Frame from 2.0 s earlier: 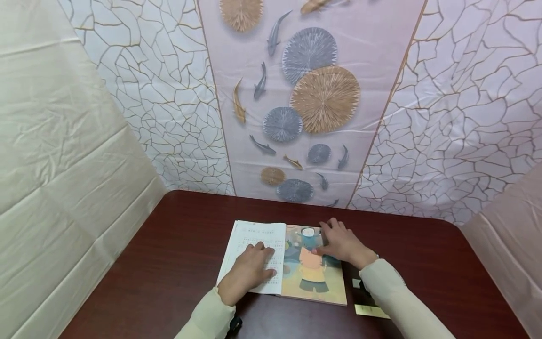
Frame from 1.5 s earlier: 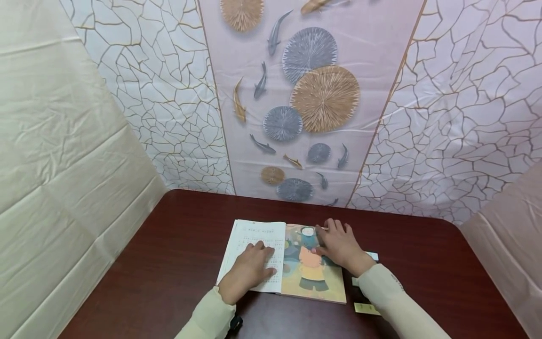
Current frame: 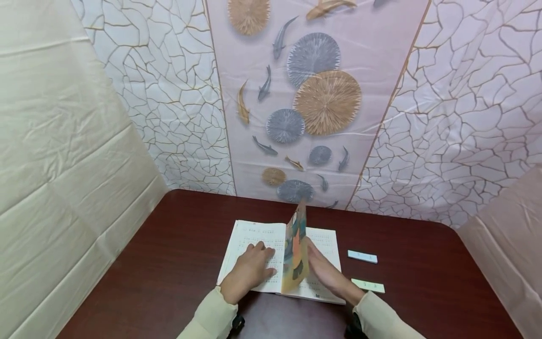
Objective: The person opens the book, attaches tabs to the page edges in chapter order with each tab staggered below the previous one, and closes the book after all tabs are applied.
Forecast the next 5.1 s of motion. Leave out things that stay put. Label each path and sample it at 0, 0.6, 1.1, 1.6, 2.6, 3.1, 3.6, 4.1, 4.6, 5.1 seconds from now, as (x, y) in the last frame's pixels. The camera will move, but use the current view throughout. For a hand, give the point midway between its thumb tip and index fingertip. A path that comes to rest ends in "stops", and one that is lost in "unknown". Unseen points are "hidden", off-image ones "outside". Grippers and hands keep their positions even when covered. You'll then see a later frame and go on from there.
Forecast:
left hand: (280, 261) (268, 238) (254, 232) (243, 244) (245, 239) (268, 254) (277, 256) stops
right hand: (304, 234) (290, 249) (287, 256) (286, 259) (286, 262) (286, 262) (286, 262) (286, 261) (306, 247) (321, 236)

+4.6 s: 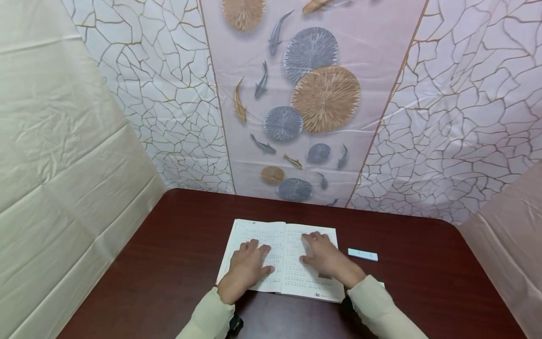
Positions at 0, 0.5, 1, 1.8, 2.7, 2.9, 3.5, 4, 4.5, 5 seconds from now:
left hand: (276, 257) (276, 257) (276, 257) (276, 257) (277, 258) (277, 258) (276, 257) (261, 228) (248, 237) (242, 246)
right hand: (306, 246) (321, 234) (321, 235) (325, 220) (313, 230) (312, 228) (297, 235) (288, 247) (283, 255) (281, 259)

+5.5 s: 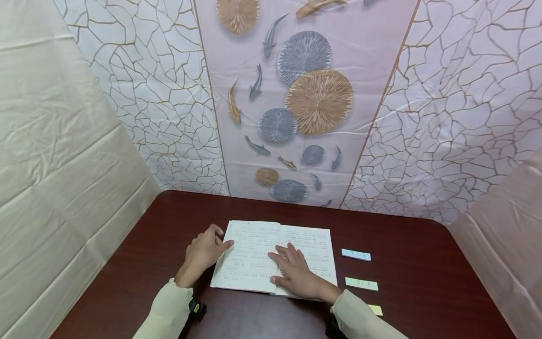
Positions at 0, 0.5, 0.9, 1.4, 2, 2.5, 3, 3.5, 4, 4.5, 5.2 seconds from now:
left hand: (235, 239) (263, 253) (268, 260) stops
right hand: (274, 264) (274, 264) (274, 264) (285, 256) (312, 236) (312, 238) (325, 215) (320, 220) (300, 236) (294, 235) (288, 240)

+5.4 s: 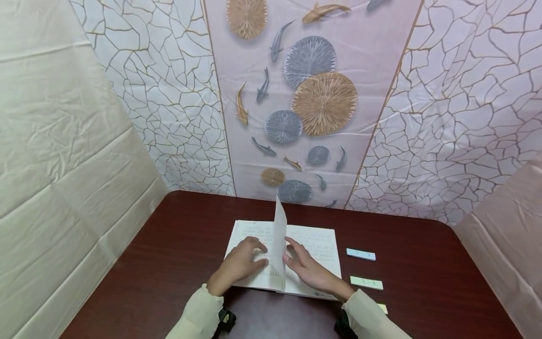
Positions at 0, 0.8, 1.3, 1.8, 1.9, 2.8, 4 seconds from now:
left hand: (272, 254) (252, 232) (242, 242) (243, 246) (243, 243) (275, 259) (275, 261)
right hand: (290, 244) (284, 258) (281, 262) (281, 264) (281, 263) (283, 263) (317, 237)

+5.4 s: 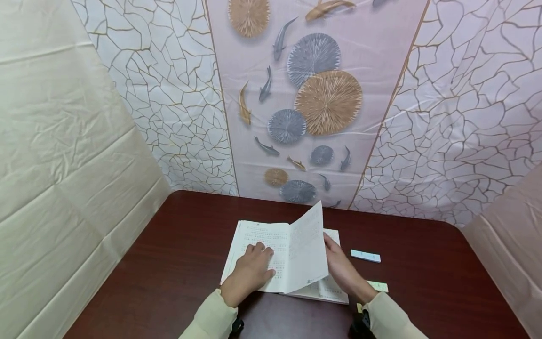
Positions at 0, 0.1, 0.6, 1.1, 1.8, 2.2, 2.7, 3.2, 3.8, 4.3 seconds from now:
left hand: (278, 263) (278, 263) (278, 263) (263, 236) (250, 237) (247, 243) (255, 242) (277, 261) (279, 266) (279, 266)
right hand: (319, 231) (314, 235) (295, 250) (293, 255) (286, 259) (288, 260) (289, 262) (289, 263) (289, 263) (309, 243)

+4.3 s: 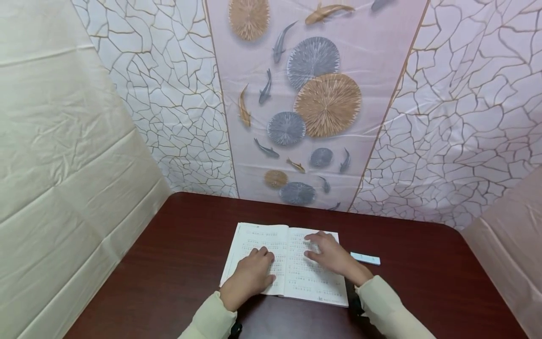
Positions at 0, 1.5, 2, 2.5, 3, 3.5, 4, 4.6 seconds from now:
left hand: (279, 268) (278, 268) (278, 268) (278, 268) (275, 260) (248, 232) (243, 244) (243, 248)
right hand: (309, 245) (329, 221) (325, 231) (302, 249) (291, 260) (289, 263) (288, 265) (286, 268)

